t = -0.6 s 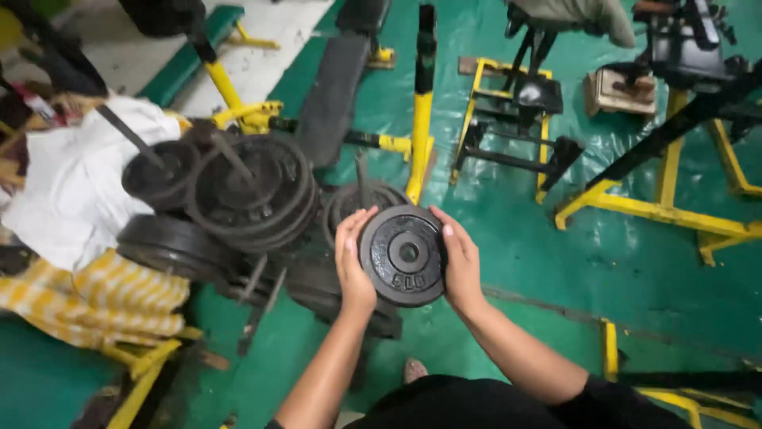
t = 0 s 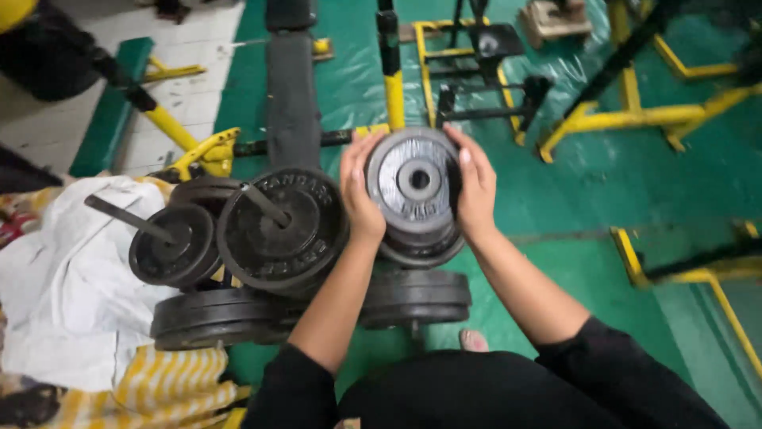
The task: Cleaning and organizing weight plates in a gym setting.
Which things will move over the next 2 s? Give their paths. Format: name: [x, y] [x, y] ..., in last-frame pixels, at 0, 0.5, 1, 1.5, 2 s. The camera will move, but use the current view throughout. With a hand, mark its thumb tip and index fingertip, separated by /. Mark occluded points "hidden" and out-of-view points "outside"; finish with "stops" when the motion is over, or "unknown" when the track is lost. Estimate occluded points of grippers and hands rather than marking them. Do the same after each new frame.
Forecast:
small black 5 lb weight plate: [418, 180] [383, 174] [372, 223] [380, 231] [388, 209]
left hand: [357, 168]/[376, 140] [328, 141]/[348, 124] [329, 202]/[346, 192] [356, 209]/[360, 196] [404, 254]/[385, 211]
right hand: [465, 150]/[449, 133] [430, 152]/[419, 139] [412, 199]/[401, 191] [411, 212]/[406, 205] [403, 237]/[426, 203]

